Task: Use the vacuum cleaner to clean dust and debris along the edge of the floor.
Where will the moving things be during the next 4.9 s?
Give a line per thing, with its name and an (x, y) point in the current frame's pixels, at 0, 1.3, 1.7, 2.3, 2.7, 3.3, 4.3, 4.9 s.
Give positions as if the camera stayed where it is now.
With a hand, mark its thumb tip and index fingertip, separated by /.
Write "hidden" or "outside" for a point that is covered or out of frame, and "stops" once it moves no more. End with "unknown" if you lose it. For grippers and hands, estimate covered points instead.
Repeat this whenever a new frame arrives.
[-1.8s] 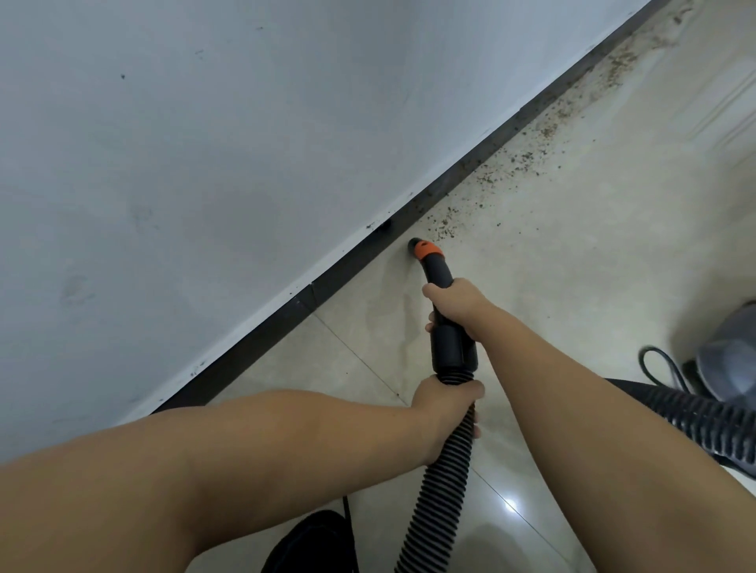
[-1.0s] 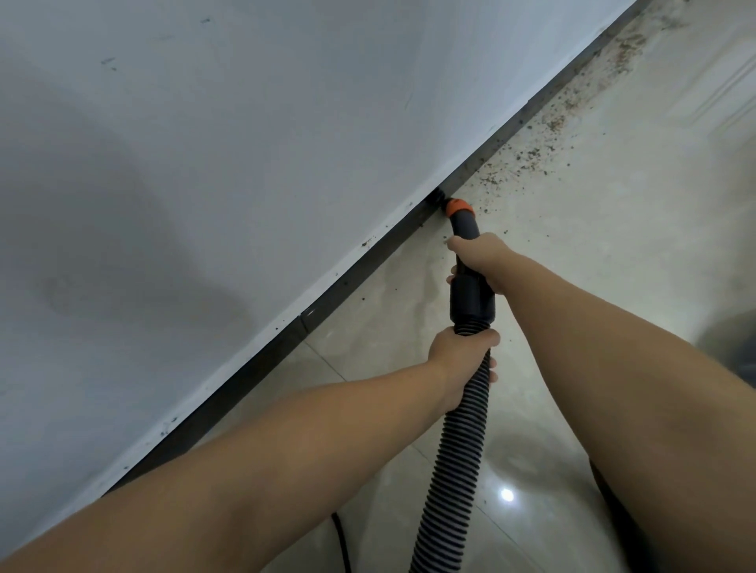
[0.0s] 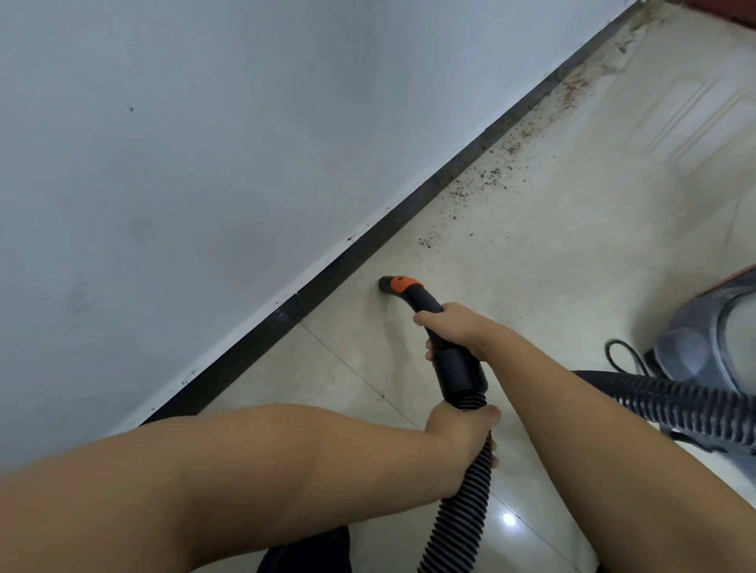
black vacuum hose with orange-collared nozzle handle: (457, 366) (444, 291) (512, 309) (461, 282) (482, 298) (452, 272) (478, 346) outside
left hand: (490, 410)/(483, 417) (470, 324)/(464, 329) (529, 347)/(522, 348) (479, 311)/(475, 310) (496, 334)/(491, 332) (466, 302)/(463, 301) (497, 390)/(492, 387) outside
right hand: (415, 322)/(424, 325) (421, 250)/(431, 255) (497, 269)/(506, 276) (445, 240)/(452, 245) (474, 256)/(479, 262) (442, 233)/(448, 237) (463, 296)/(469, 299) outside/(751, 103)

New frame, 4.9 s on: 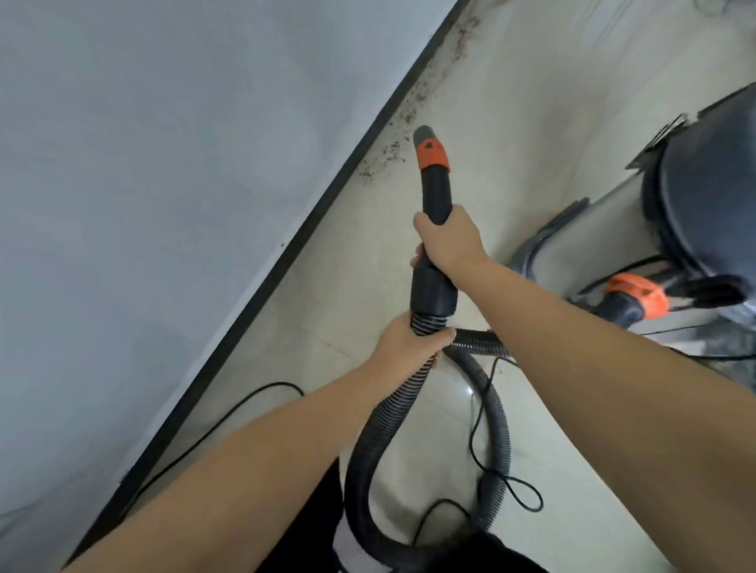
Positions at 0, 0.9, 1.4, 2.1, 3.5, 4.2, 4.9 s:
black vacuum hose with orange-collared nozzle handle: (433, 287) outside outside outside outside outside (508, 89)
left hand: (449, 334)/(440, 342) outside outside outside outside outside (534, 82)/(533, 86)

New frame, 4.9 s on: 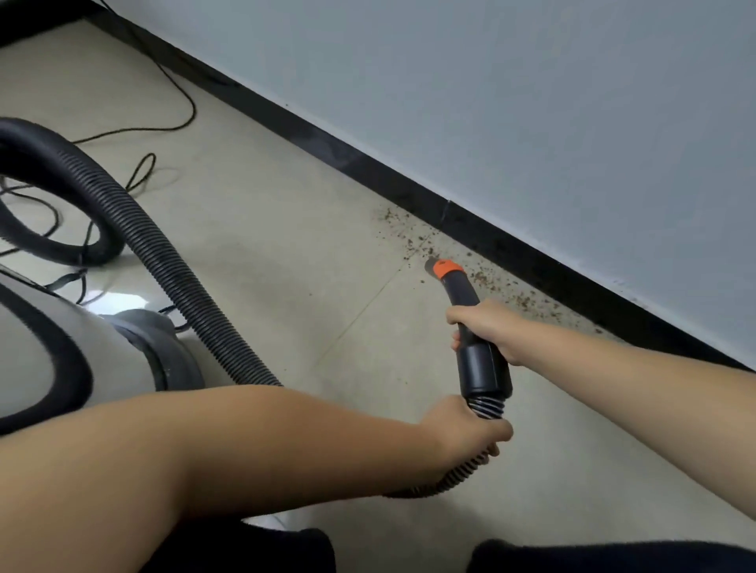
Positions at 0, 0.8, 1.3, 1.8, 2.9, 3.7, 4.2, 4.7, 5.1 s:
black vacuum hose with orange-collared nozzle handle: (483, 366) (522, 447) (453, 379) (486, 409) (452, 359) (419, 320) (385, 301) (454, 340) (433, 315)
left hand: (503, 431)/(496, 432) (537, 521)/(527, 513) (474, 434)/(464, 431) (498, 469)/(487, 463) (462, 410)/(454, 405) (424, 364)/(419, 359) (396, 339)/(390, 337) (456, 390)/(450, 383) (436, 360)/(430, 355)
right hand: (447, 323)/(451, 324) (491, 393)/(497, 396) (422, 341)/(427, 340) (461, 362)/(466, 363) (430, 322)/(436, 323) (404, 287)/(409, 288) (369, 270)/(373, 269) (439, 304)/(443, 306) (416, 282)/(422, 283)

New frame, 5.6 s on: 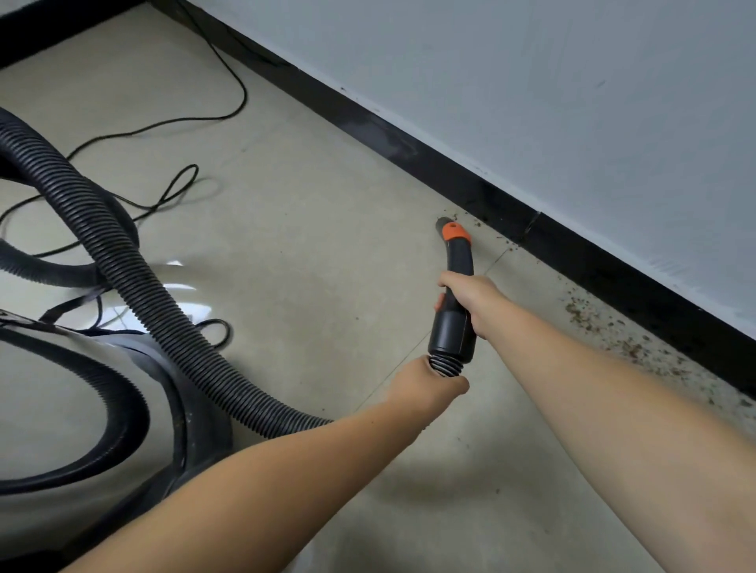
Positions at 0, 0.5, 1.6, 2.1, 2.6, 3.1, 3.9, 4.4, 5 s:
black vacuum hose with orange-collared nozzle handle: (452, 332) (471, 329) (482, 334) (478, 344) (496, 497) outside outside outside (620, 542)
left hand: (460, 385)/(452, 377) (481, 382)/(474, 375) (490, 388)/(482, 382) (497, 405)/(482, 393) outside outside outside outside outside
right hand: (435, 287)/(442, 288) (457, 285)/(463, 284) (469, 289)/(475, 288) (461, 297)/(466, 295) (476, 421)/(482, 414) (577, 488)/(584, 488) (667, 536)/(670, 540) outside (617, 461)/(622, 464)

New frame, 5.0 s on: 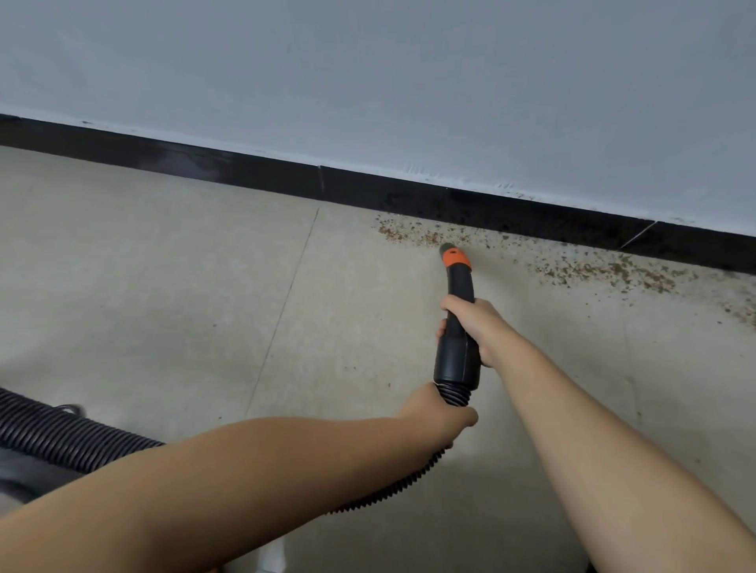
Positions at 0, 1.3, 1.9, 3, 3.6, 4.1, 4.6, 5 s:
black vacuum hose with orange-collared nozzle handle: (458, 357) (467, 344) (407, 330) (467, 324) (425, 309) (459, 339) (569, 426) (647, 447)
left hand: (467, 417)/(459, 408) (476, 401)/(468, 390) (425, 381)/(418, 374) (478, 378)/(468, 369) (442, 355)/(434, 350) (473, 395)/(465, 387) (580, 497)/(571, 483) (671, 523)/(664, 510)
right hand: (437, 309)/(443, 310) (447, 299)/(455, 298) (381, 289)/(388, 288) (444, 283)/(452, 282) (395, 270)/(402, 270) (434, 297)/(440, 297) (546, 366)/(551, 369) (612, 384)/(618, 388)

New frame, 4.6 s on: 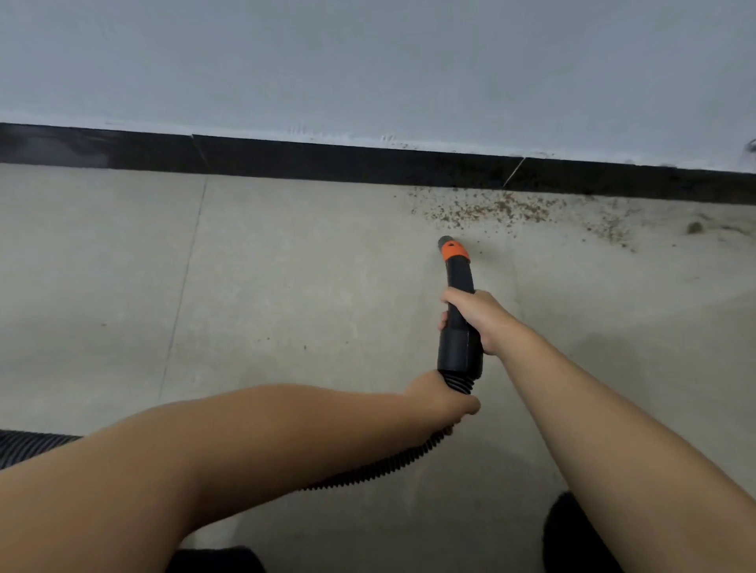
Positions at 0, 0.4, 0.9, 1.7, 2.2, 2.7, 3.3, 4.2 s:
black vacuum hose with orange-collared nozzle handle: (459, 348) (521, 352) (553, 370) (529, 338) (541, 336) (510, 326) (494, 314) (464, 305)
left hand: (471, 404)/(463, 395) (539, 407)/(534, 398) (570, 426)/(565, 416) (544, 391)/(535, 383) (553, 385)/(546, 376) (527, 379)/(518, 371) (508, 367)/(498, 361) (482, 358)/(472, 350)
right hand: (439, 301)/(444, 304) (493, 307)/(499, 309) (534, 318)/(541, 323) (506, 294)/(509, 295) (522, 291)/(526, 292) (487, 283)/(489, 284) (477, 270)/(479, 273) (441, 264)/(445, 266)

